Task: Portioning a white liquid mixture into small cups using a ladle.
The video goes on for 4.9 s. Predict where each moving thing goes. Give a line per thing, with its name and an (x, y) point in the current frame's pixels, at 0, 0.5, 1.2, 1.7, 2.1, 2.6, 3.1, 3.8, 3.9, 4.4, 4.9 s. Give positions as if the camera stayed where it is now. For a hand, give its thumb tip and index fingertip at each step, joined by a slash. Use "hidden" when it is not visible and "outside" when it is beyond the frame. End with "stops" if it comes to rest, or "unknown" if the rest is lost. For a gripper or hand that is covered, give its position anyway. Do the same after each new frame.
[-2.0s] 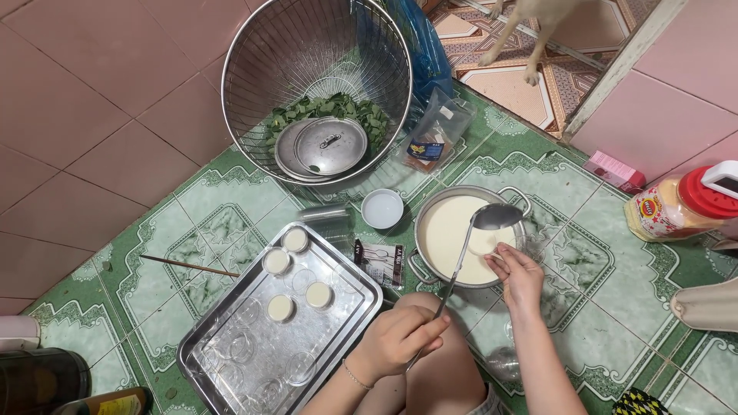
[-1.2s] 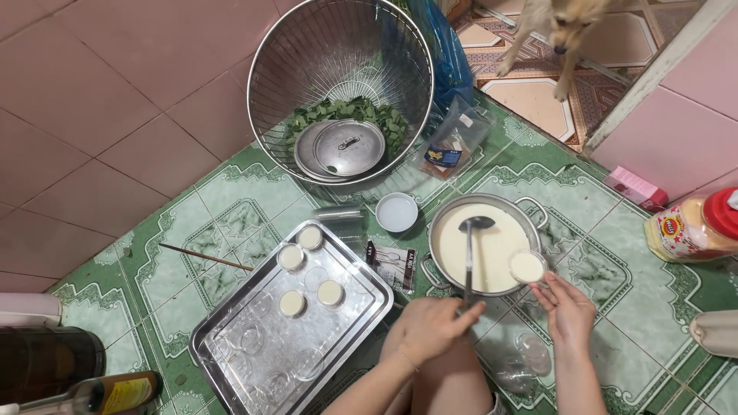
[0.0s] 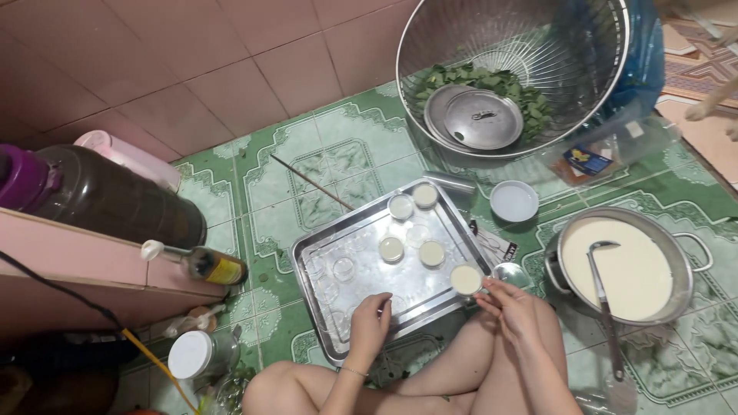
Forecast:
metal ladle: (602, 300) (602, 300) (602, 300) (602, 300) (602, 300) (602, 300) (588, 284) (602, 259) (595, 262) (583, 263) (582, 258)
small clear plastic cup: (466, 280) (420, 282) (412, 278) stops
small clear plastic cup: (398, 303) (398, 303) (386, 303) (378, 309) (469, 327) (618, 407) (620, 397) (618, 382) (617, 381) (637, 361) (653, 343)
left hand: (388, 302)/(389, 296) (364, 311)/(365, 304) (379, 313)/(376, 293) (372, 318)/(380, 300) (476, 336)/(466, 311) (581, 362)/(605, 332) (608, 317)/(591, 312) (576, 311)/(592, 291) (578, 306)/(589, 288) (568, 267)/(568, 264) (565, 256)/(564, 255)
right hand: (495, 283)/(486, 278) (446, 283)/(441, 283) (438, 285)/(435, 281) (466, 287)/(461, 289) (478, 349)/(466, 300) outside/(666, 396) (703, 413)/(680, 398) (658, 385)/(636, 374) (651, 384)/(634, 375) (671, 381)/(657, 373) (694, 367)/(684, 363)

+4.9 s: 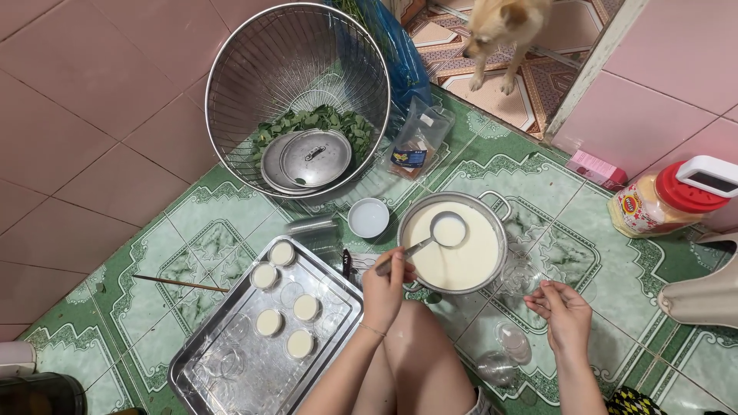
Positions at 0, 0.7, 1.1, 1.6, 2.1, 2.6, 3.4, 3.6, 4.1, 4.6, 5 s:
metal ladle: (420, 246) (414, 239) (427, 247) (430, 255) (441, 266) (423, 245) (428, 250) (425, 248) (416, 240) (430, 252) (433, 259)
small clear plastic cup: (515, 280) (479, 247) (468, 245) (472, 247) (472, 245) (491, 251) (499, 256) (499, 256) (487, 254) (473, 248) (475, 249)
left hand: (400, 254)/(405, 250) (380, 247)/(391, 242) (391, 265)/(401, 257) (410, 297)/(413, 279) (423, 339)/(425, 320) (414, 281)/(416, 269) (412, 266)/(417, 260) (408, 263)/(414, 257) (385, 253)/(395, 247) (400, 276)/(408, 266) (408, 298)/(414, 283)
right hand: (547, 284)/(542, 284) (500, 256)/(497, 256) (490, 249)/(486, 252) (494, 247)/(490, 249) (494, 248)/(490, 247) (513, 256)/(509, 253) (522, 263)/(518, 259) (521, 263)/(517, 260) (509, 259)/(505, 256) (495, 252)/(489, 250) (499, 253)/(493, 250)

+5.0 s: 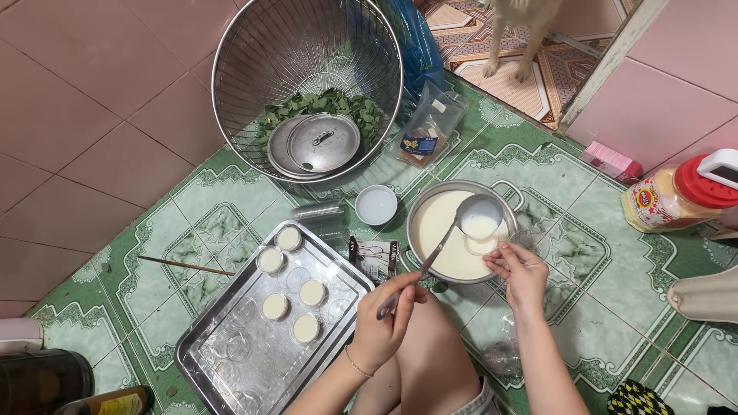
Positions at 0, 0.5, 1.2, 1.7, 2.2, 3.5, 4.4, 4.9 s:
metal ladle: (438, 250) (454, 264) (419, 233) (452, 260) (464, 270) stops
small clear plastic cup: (481, 241) (482, 238) (490, 244) (504, 255) (458, 273) (297, 372) (279, 357) (283, 354)
left hand: (412, 289)/(418, 274) (439, 347)/(440, 324) (362, 274)/(376, 262) (443, 321)/(458, 304) (415, 310)/(419, 295) (289, 382)/(292, 380) (279, 370)/(283, 369) (285, 366)/(289, 364)
right hand: (505, 246)/(498, 242) (508, 246)/(502, 242) (513, 249)/(507, 249) (531, 262)/(524, 260) (493, 274)/(484, 270) (334, 349)/(332, 347) (362, 346)/(358, 346) (372, 342)/(367, 341)

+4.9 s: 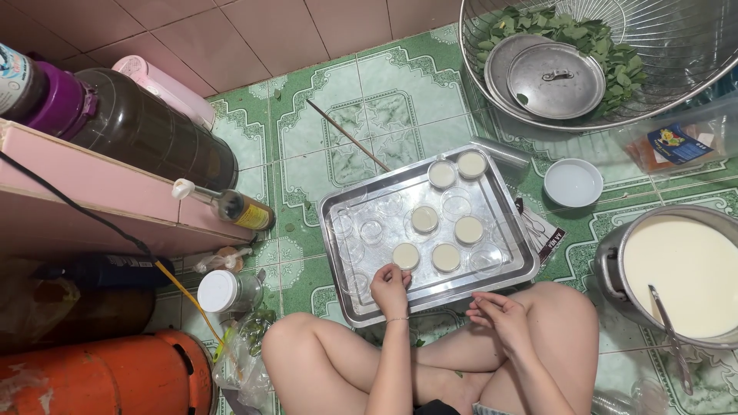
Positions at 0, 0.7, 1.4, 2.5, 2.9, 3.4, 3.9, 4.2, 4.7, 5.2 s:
metal ladle: (665, 317) (665, 317) (665, 317) (665, 317) (665, 317) (648, 278) (673, 260) (665, 258) (657, 254) (668, 254)
small clear plastic cup: (405, 256) (410, 249) (416, 246) stops
small clear plastic cup: (361, 286) (361, 286) (361, 281) outside (683, 389) (687, 367) (692, 356) (689, 351) (698, 350) (713, 337)
left hand: (395, 264)/(396, 265) (400, 258)/(401, 258) (365, 293)/(361, 289) (617, 353)/(668, 333) (636, 339)/(678, 334) (659, 304)/(647, 296) (621, 310)/(652, 295) (637, 291)/(648, 277) (637, 249)/(638, 246) (640, 237)/(642, 238)
right hand: (482, 299)/(474, 294) (484, 299)/(476, 294) (483, 304)/(474, 298) outside outside/(718, 411) (729, 409)/(722, 391) (734, 393)/(724, 380) (730, 385)/(718, 374) (737, 381)/(729, 372) outside

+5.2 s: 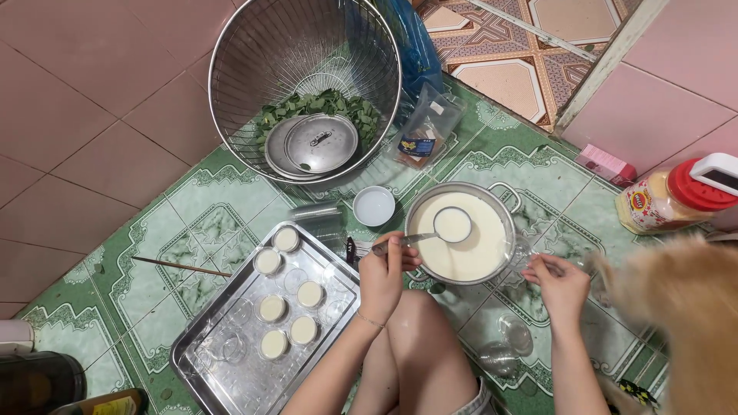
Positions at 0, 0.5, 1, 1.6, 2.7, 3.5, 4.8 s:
metal ladle: (422, 236) (423, 233) (429, 238) (440, 249) (427, 247) (423, 241) (435, 243)
small clear plastic cup: (512, 259) (474, 238) (467, 234) (470, 234) (500, 243) (504, 247) (475, 241)
left hand: (395, 238)/(404, 235) (393, 237)/(404, 231) (406, 257)/(413, 247) (429, 311)/(430, 293) (426, 289)/(426, 279) (407, 260)/(412, 252) (402, 264)/(413, 255)
right hand: (536, 256)/(534, 254) (494, 239)/(490, 240) (492, 237)/(487, 238) (494, 234)/(487, 234) (525, 250)/(519, 247) (529, 256)/(523, 252) (500, 247)/(494, 243)

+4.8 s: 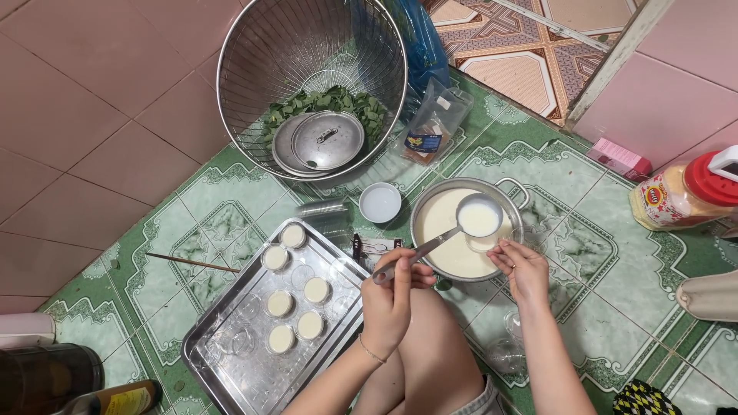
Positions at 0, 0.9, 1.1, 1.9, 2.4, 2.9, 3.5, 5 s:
metal ladle: (438, 241) (440, 249) (442, 248) (426, 231) (452, 248) (466, 247) stops
small clear plastic cup: (482, 239) (483, 237) (483, 237) (491, 237) (498, 242) (442, 253) (342, 342) (279, 368)
left hand: (403, 262)/(415, 253) (417, 281)/(424, 270) (419, 286)/(425, 273) (411, 262)/(418, 248) (440, 311)/(457, 295) (404, 321)/(406, 304) (284, 382)/(298, 364) (250, 373)/(260, 366)
right hand: (507, 244)/(501, 240) (509, 243)/(502, 238) (509, 242)/(502, 238) (518, 247)/(511, 242) (526, 252)/(520, 247) (474, 255)/(466, 251) (364, 329)/(359, 328) (298, 358)/(299, 356)

